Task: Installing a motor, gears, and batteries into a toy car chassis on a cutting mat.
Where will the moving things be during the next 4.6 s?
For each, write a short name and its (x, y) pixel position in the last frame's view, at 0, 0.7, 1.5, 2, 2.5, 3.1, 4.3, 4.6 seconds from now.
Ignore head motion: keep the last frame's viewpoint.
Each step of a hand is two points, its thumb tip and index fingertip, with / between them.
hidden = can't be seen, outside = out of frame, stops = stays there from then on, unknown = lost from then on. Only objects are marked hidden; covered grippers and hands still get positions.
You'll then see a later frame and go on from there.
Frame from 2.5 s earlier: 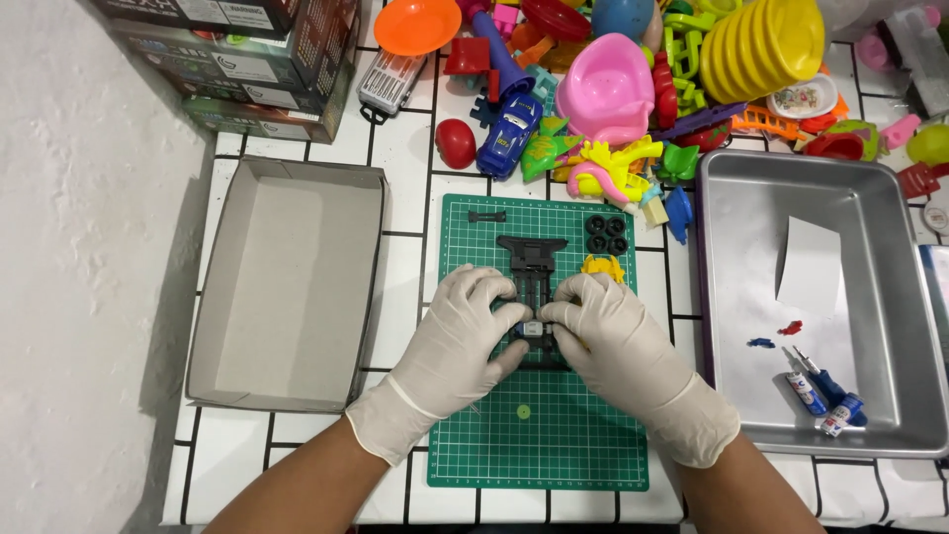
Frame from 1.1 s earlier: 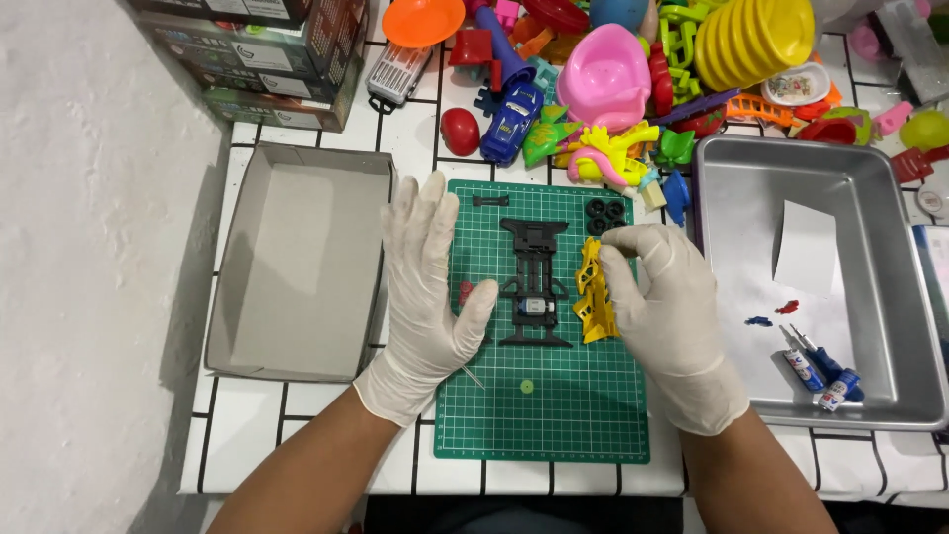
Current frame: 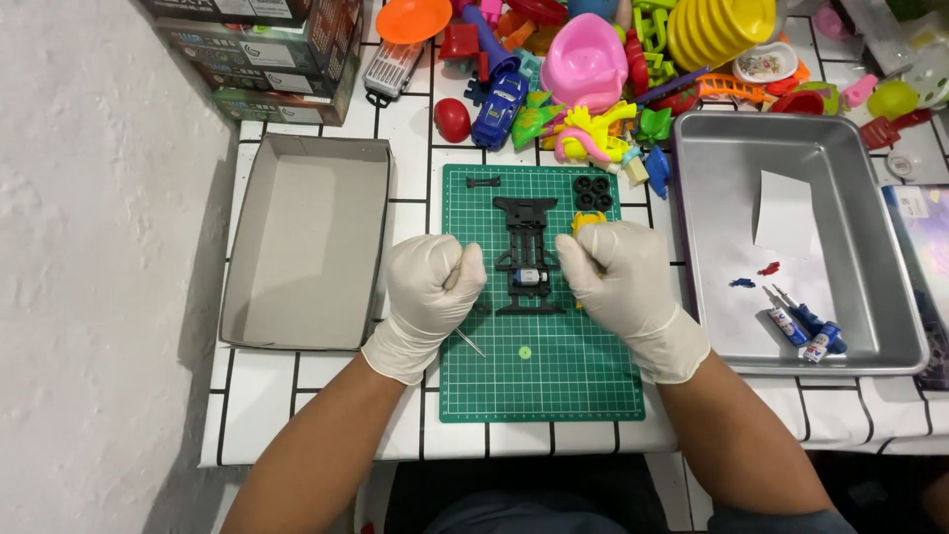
blue and white AA battery: (820, 343) (804, 318) (785, 288) (546, 234) (524, 241) stops
left hand: (478, 244)/(448, 295) (505, 251)/(491, 179) (534, 314)/(501, 198) (528, 307)/(504, 204) (525, 299)/(507, 213) stops
right hand: (559, 235)/(591, 276) (771, 288)/(756, 287) (786, 299)/(782, 266) (549, 242)/(542, 217) (533, 261)/(527, 245) stops

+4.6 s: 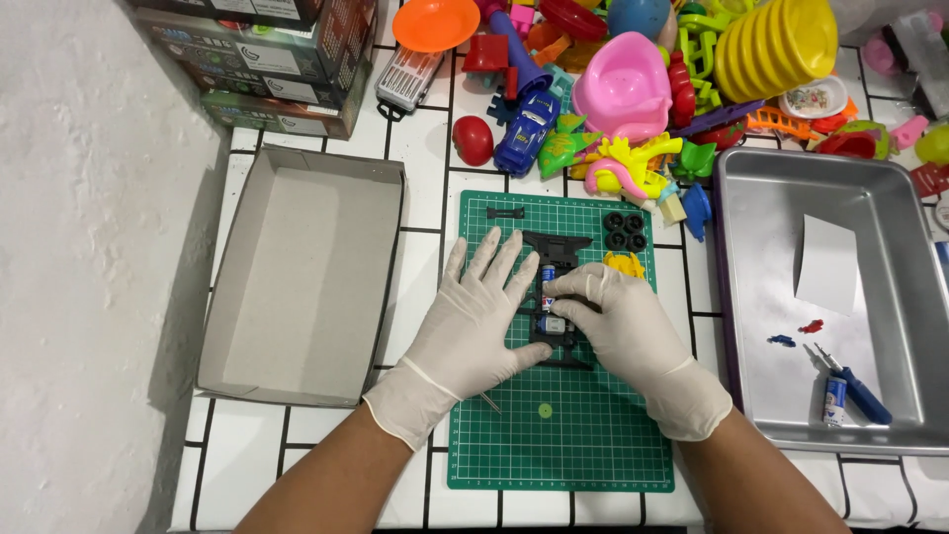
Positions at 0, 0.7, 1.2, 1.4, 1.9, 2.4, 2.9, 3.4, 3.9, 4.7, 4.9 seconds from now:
black toy car chassis: (556, 298) (556, 298) (556, 298) (562, 294) (574, 277) (545, 296) (546, 297) (543, 298) (547, 306) (538, 291) (537, 292)
blue and white AA battery: (547, 288) (548, 289) (551, 288) (555, 281) (568, 264) (540, 290) (539, 293) (536, 299) (543, 309) (531, 293) (530, 288)
blue and white AA battery: (835, 399) (835, 399) (835, 399) (835, 399) (835, 399) (835, 399) (835, 399) (835, 399) (862, 419) (715, 435) (653, 359)
left hand: (551, 353)/(536, 256) (554, 354)/(531, 259) (553, 350)/(534, 289) (559, 347)/(541, 285) (579, 356)/(553, 257) (554, 299)/(532, 292) (551, 298)/(531, 295) (548, 302)/(531, 298) (545, 315)/(534, 304) (534, 294)/(525, 289) (538, 290)/(527, 288)
right hand: (555, 305)/(547, 292) (558, 298)/(549, 291) (596, 281)/(596, 277) (601, 279)/(601, 276) (594, 276)/(585, 266) (574, 297)/(564, 286) (572, 300)/(564, 291) (659, 340)/(657, 321) (816, 392)/(851, 394) (668, 300)/(657, 250) (626, 291)/(630, 237)

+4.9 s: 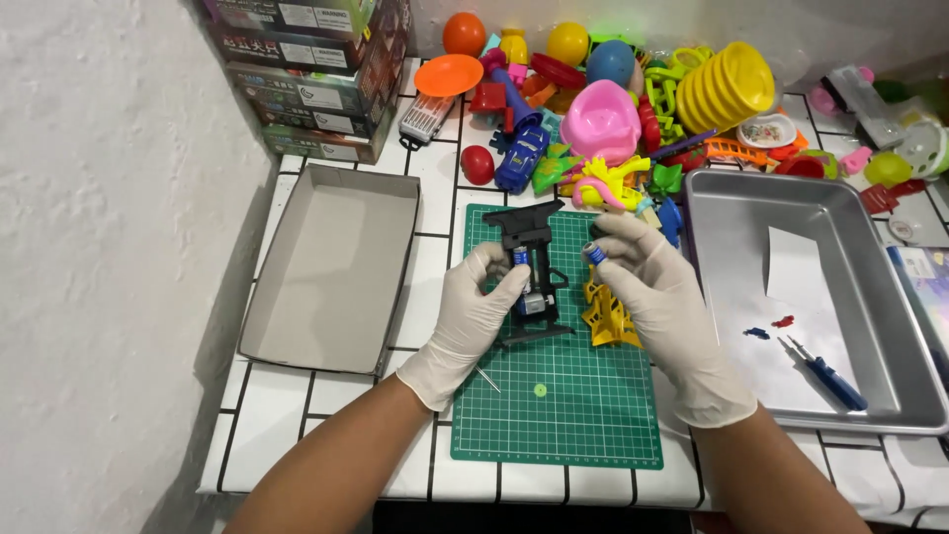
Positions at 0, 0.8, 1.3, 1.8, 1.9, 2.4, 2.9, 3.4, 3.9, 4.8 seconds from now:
black toy car chassis: (529, 276) (534, 284) (545, 291) (547, 291) (547, 291) (549, 291) (543, 300) (550, 313) stops
blue and white AA battery: (522, 267) (527, 272) (538, 281) (538, 282) (538, 283) (540, 285) (535, 290) (543, 302) (545, 308) (546, 310)
blue and white AA battery: (596, 257) (617, 256) (560, 288) (553, 287) (553, 288) (555, 289) (552, 292) (560, 305) stops
left hand: (529, 268)/(520, 270) (531, 271)/(526, 264) (545, 284)/(534, 279) (546, 285)/(538, 275) (546, 285)/(538, 275) (548, 290)/(539, 275) (565, 299)/(550, 278) (572, 311)/(551, 303) (566, 315)/(545, 316) (583, 321)/(572, 315)
right hand: (600, 263)/(601, 220) (624, 249)/(623, 221) (556, 288)/(573, 265) (557, 284)/(564, 263) (559, 285)/(566, 265) (558, 288)/(562, 278) (554, 286)/(550, 271) (564, 283)/(561, 264) (561, 285)/(565, 272) (573, 291)/(577, 277)

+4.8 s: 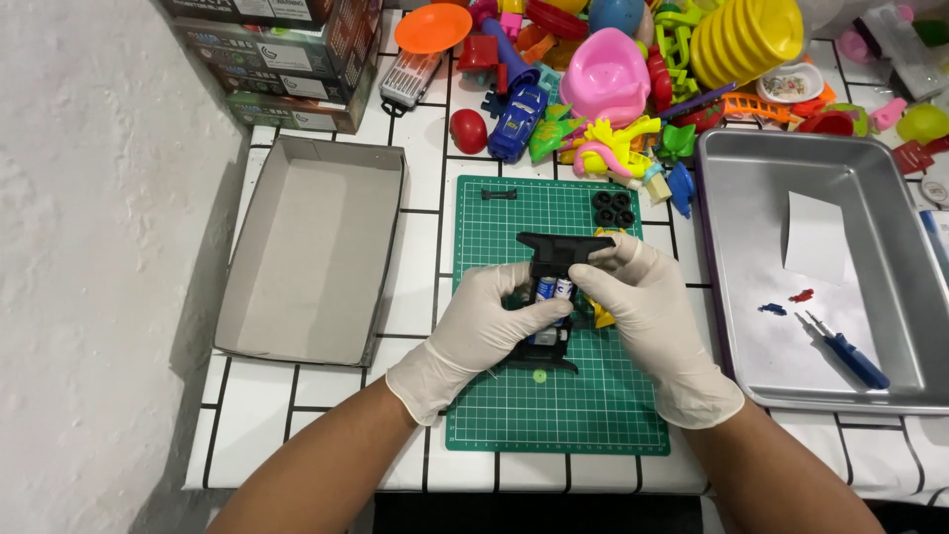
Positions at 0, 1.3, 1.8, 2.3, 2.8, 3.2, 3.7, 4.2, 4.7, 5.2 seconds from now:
black toy car chassis: (552, 303) (552, 306) (553, 307) (552, 302) (553, 304) (555, 305) (555, 306) (555, 306) (553, 299) (539, 283)
blue and white AA battery: (543, 295) (545, 298) (545, 299) (544, 295) (545, 295) (547, 298) (547, 298) (548, 298) (547, 290) (530, 270)
blue and white AA battery: (562, 297) (563, 300) (563, 301) (562, 296) (563, 297) (565, 300) (565, 300) (566, 300) (563, 292) (547, 273)
left hand: (584, 308)/(572, 302) (580, 306)/(567, 307) (579, 302)/(571, 299) (576, 299)/(569, 296) (580, 298)/(572, 298) (582, 303)/(570, 303) (584, 306)/(569, 307) (583, 304)/(568, 307) (591, 302)/(576, 305) (570, 262)/(555, 272)
right hand: (574, 272)/(577, 257) (556, 278)/(560, 267) (554, 277)/(558, 267) (554, 273)/(558, 265) (555, 275)/(558, 264) (556, 277)/(558, 266) (550, 277)/(553, 268) (551, 278)/(554, 266) (557, 271)/(555, 251) (556, 271)/(561, 251)

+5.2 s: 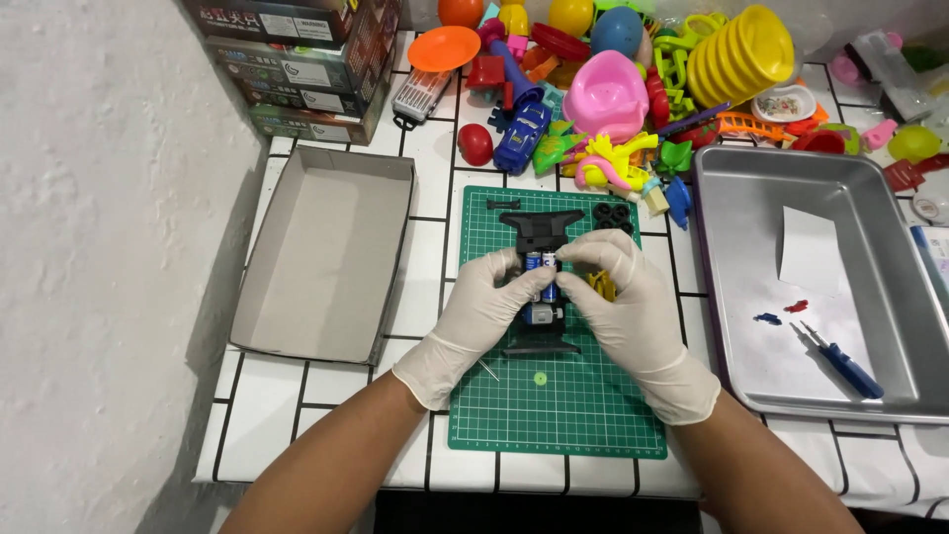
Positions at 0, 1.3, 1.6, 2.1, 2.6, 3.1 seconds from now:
blue and white AA battery: (532, 273) (549, 268) (554, 274) (671, 252) (791, 347) (783, 376)
blue and white AA battery: (549, 276) (590, 283) (595, 287) (670, 284) hidden hidden
left hand: (570, 265)/(556, 275) (560, 258)/(562, 257) (561, 262)/(563, 265) (545, 253)/(549, 264) (539, 265)/(541, 274) (533, 272)/(526, 287)
right hand: (558, 275)/(562, 255) (539, 289)/(558, 276) (546, 282)/(560, 283) (657, 250)/(657, 241) (783, 343)/(763, 317) (780, 372)/(749, 354)

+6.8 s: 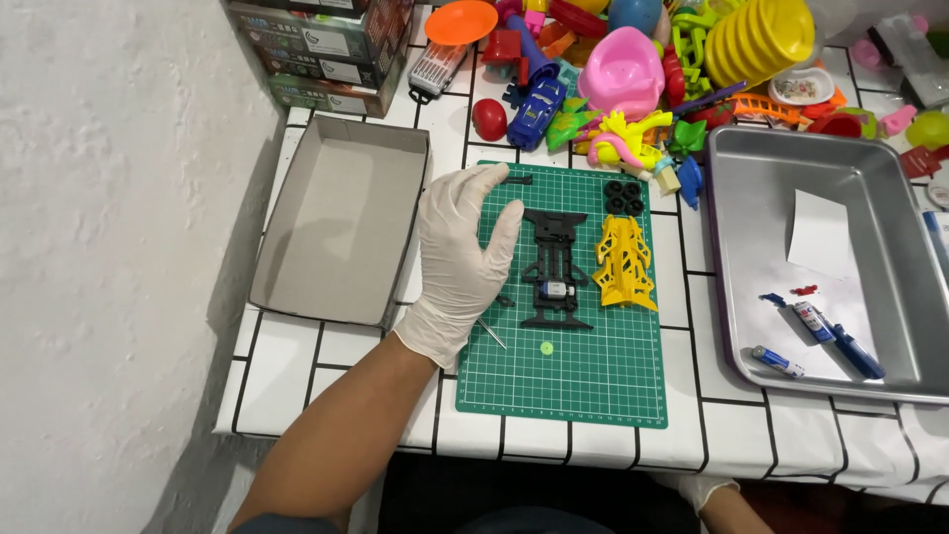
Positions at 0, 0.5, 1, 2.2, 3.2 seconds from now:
left hand: (518, 203)/(507, 171) (519, 204)/(510, 177) (529, 216)/(514, 163) (491, 205)/(462, 136) (494, 204)/(474, 141)

